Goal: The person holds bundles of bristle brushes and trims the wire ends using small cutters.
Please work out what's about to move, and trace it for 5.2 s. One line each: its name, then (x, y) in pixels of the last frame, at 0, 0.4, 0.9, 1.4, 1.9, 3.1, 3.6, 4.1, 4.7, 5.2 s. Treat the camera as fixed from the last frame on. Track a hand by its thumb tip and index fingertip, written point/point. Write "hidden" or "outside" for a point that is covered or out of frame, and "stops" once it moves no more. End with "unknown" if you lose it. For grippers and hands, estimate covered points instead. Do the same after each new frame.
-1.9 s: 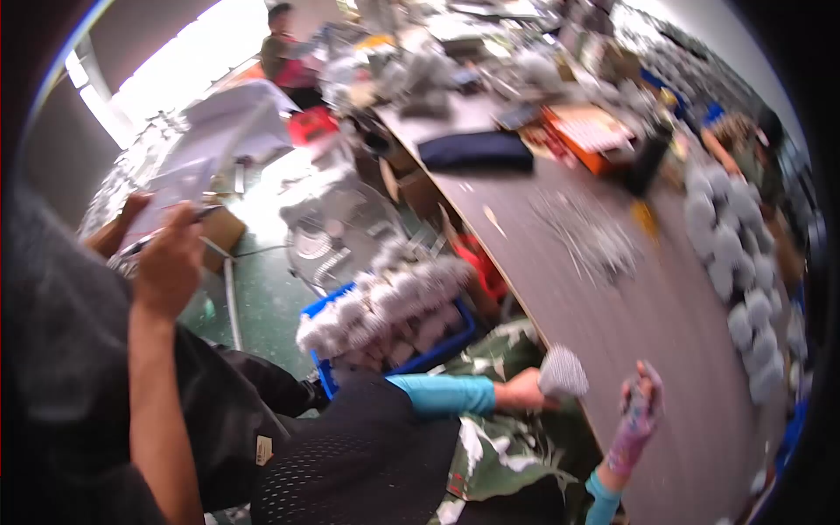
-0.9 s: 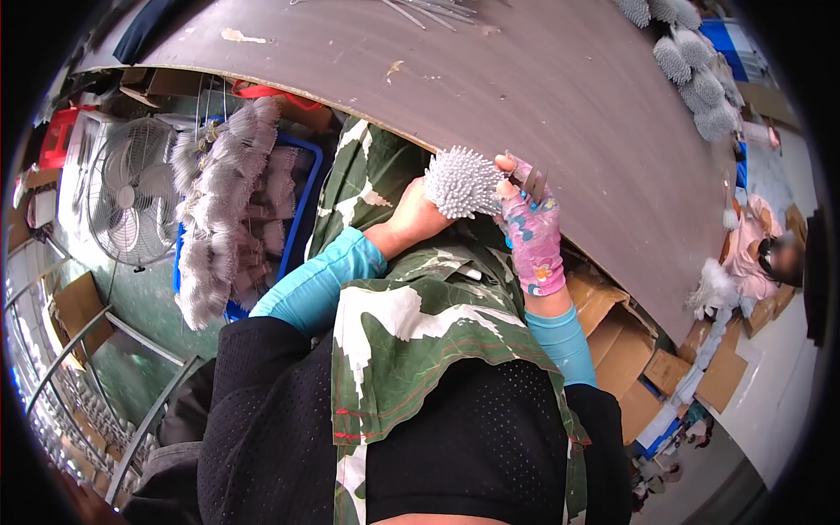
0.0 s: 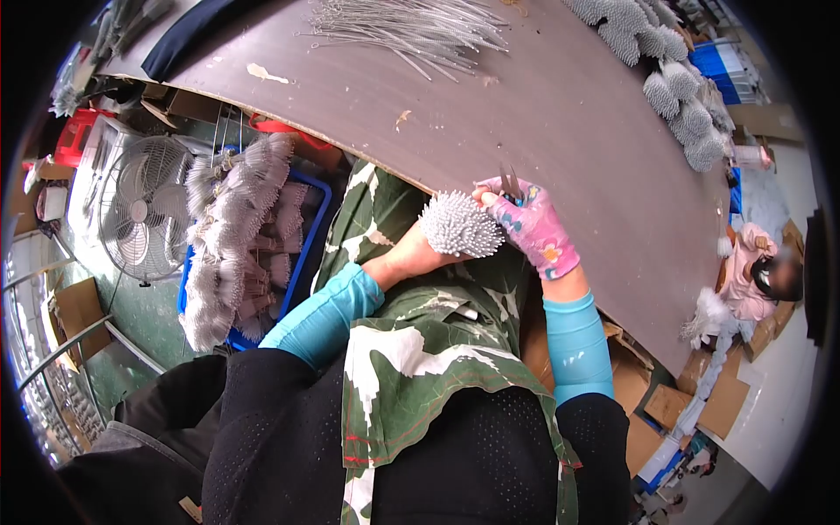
bundle of white bristle brushes: (461, 224) (449, 240) (447, 242) (448, 246) (453, 244) (469, 222) (468, 217) (470, 221) stops
small blue-handled cutters: (512, 190) (509, 209) (509, 218) (504, 219) (501, 222) hidden (545, 192) hidden hidden hidden
left hand: (471, 258)/(483, 214) (464, 290)/(480, 244) (456, 297)/(474, 256) (457, 297)/(476, 254) (458, 302)/(474, 265) (484, 271)/(480, 248) (475, 262)/(474, 234) (478, 265)/(476, 231) stops
right hand: (490, 193)/(483, 186) (487, 226)/(481, 214) (486, 229)/(478, 218) (483, 230)/(475, 219) (478, 227)/(475, 219) (499, 153)/(498, 144) (533, 173)/(529, 164) unknown

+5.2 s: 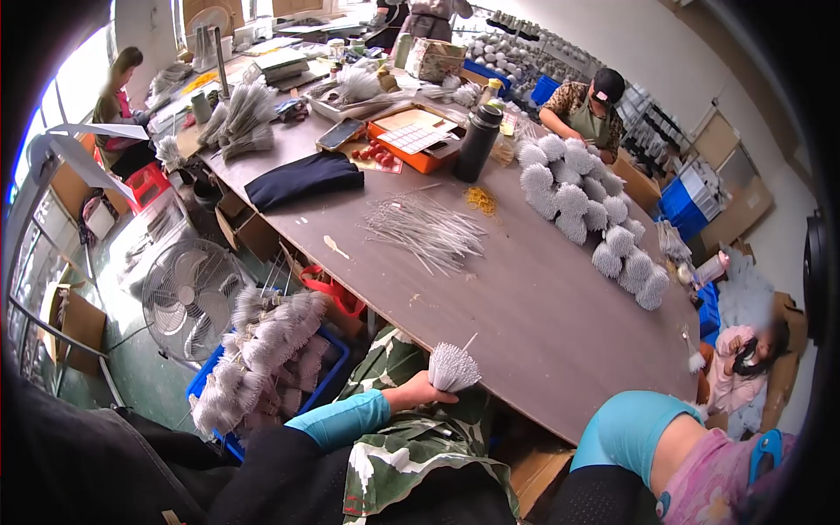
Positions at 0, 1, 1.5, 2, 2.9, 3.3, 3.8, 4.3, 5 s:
bundle of white bristle brushes: (453, 367) (462, 365) (462, 365) (462, 365) (454, 384) (439, 383) (438, 386) (444, 377) (452, 376)
small blue-handled cutters: (765, 455) hidden hidden hidden (489, 348) (537, 305) (490, 255) (499, 252) (525, 244)
single thin wire brush: (470, 341) (482, 337) (482, 337) (482, 337) (462, 331) (469, 281) hidden hidden hidden
left hand: (457, 399)/(459, 381) (347, 267)/(361, 235) (357, 287)/(369, 263) (380, 292)/(392, 271) (454, 401)/(456, 375) (436, 399)/(453, 376) (427, 400)/(450, 376) (437, 404)/(455, 385) (445, 408)/(461, 388)

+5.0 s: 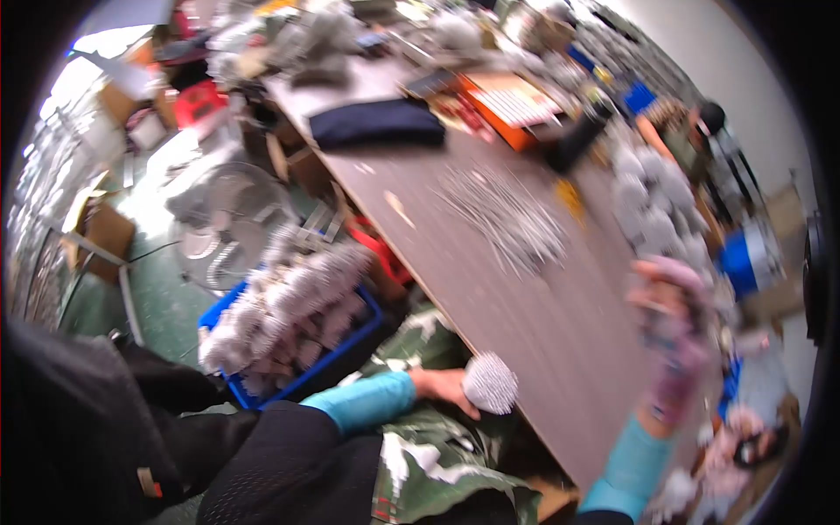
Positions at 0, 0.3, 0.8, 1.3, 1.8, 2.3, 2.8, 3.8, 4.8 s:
bundle of white bristle brushes: (490, 383) (485, 386) (479, 388) (474, 386) (470, 386) (474, 391) stops
small blue-handled cutters: (663, 312) (531, 349) (522, 356) (516, 361) (514, 363) (621, 323) (555, 326) (526, 392) (497, 402)
single thin wire brush: hidden hidden hidden hidden (496, 357) (663, 309) hidden hidden hidden
left hand: (473, 419)/(496, 401) (475, 417)/(496, 398) (488, 399)/(504, 369) (481, 399)/(500, 373) (479, 394)/(496, 373) (476, 399)/(491, 385) (474, 399)/(488, 389) (479, 406)/(494, 387) (478, 408)/(496, 395)
right hand: (663, 292)/(650, 265) (513, 343)/(510, 335) (505, 359)/(499, 354) (501, 362)/(498, 354) (497, 363)/(496, 357) (647, 288)/(639, 286) (555, 300)/(551, 292) (501, 392)/(511, 376) (474, 412)/(503, 370)

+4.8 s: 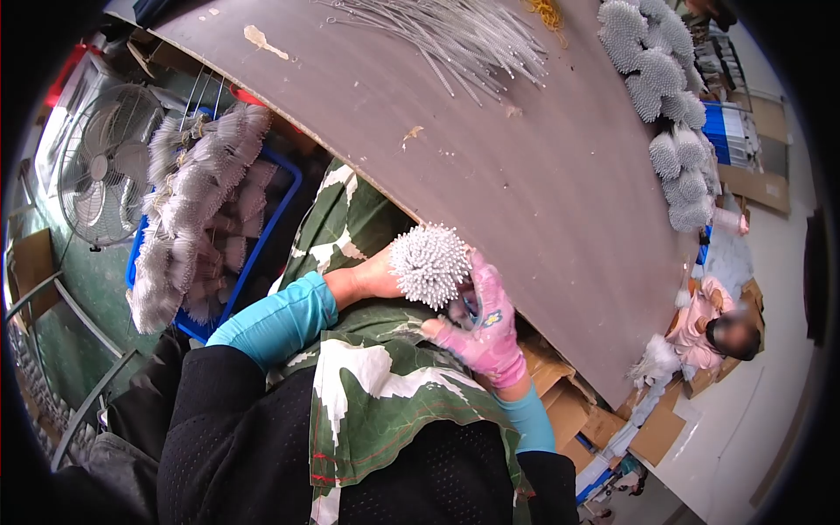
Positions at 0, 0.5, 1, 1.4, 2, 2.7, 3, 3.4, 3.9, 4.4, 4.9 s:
bundle of white bristle brushes: (429, 265) (444, 272) stops
small blue-handled cutters: (467, 304) (462, 307) (502, 320) (521, 293) (487, 298) (488, 298) (489, 287) (486, 282) (486, 284) (490, 289) (489, 291)
left hand: (441, 296)/(463, 273) (447, 305)/(452, 248) (444, 288)/(460, 272) (443, 287)/(456, 273) (443, 286)/(455, 269) stops
right hand: (437, 328)/(469, 250) (418, 299)/(485, 254) (474, 311)/(514, 259) (505, 288)/(499, 270) (496, 291)/(476, 302) (500, 291)/(478, 307) (497, 283)/(483, 297) (494, 279)/(490, 294) (492, 279)/(488, 298) (500, 278)/(485, 304) (495, 269)/(481, 299)

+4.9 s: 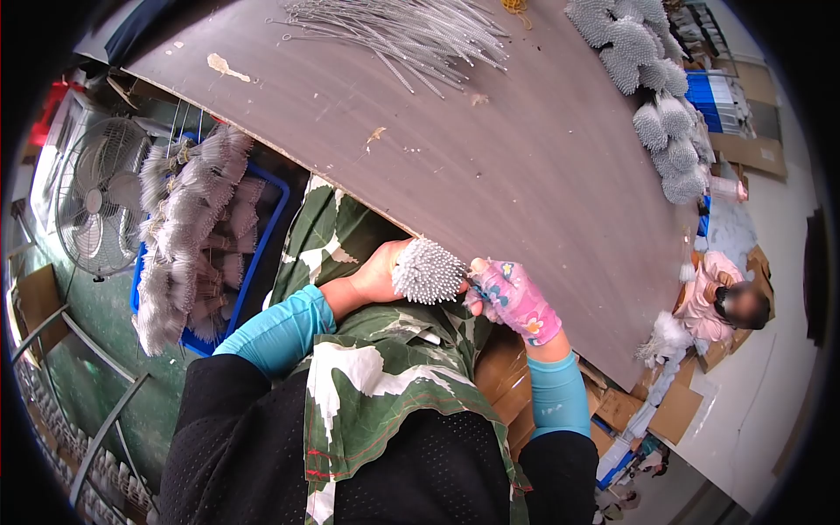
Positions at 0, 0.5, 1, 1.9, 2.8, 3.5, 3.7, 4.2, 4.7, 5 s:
small blue-handled cutters: (472, 282) (506, 289) (485, 289) (471, 296) (466, 308) (468, 278) (467, 276) (463, 275) (464, 276) (465, 289)
left hand: (432, 286)/(437, 260) (425, 283)/(435, 261) (430, 289)/(439, 270) (430, 289)/(444, 267) (420, 277)/(437, 262) stops
right hand: (475, 260)/(466, 291) (523, 277)/(494, 275) (453, 322)/(479, 238) (426, 310)/(464, 244) (443, 316)/(480, 252) (475, 277)/(483, 288) (472, 274)/(482, 288) (467, 271)/(483, 286) (467, 271)/(478, 286) (469, 287)/(472, 309)

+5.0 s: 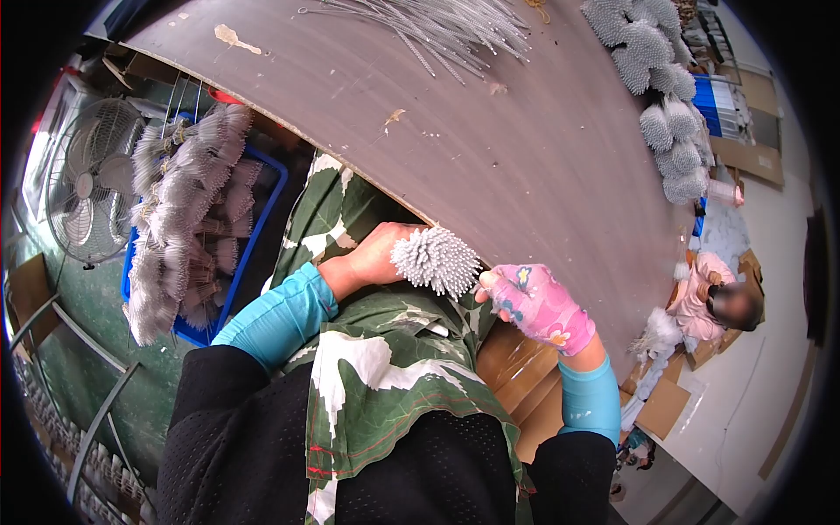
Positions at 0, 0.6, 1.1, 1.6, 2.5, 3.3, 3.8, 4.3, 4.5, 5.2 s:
small blue-handled cutters: (480, 280) (483, 274) (483, 278) (480, 280) (472, 295) (468, 297) (466, 302) (462, 303) (461, 302) (450, 299)
right hand: (486, 278)/(486, 300) (485, 280)/(484, 304) (484, 282)/(482, 307) (479, 279)/(476, 303) (479, 295)/(475, 316) (477, 296)/(471, 317) (481, 300)/(469, 322) (479, 301)/(466, 322) (475, 299)/(464, 320) (460, 299)/(447, 314)

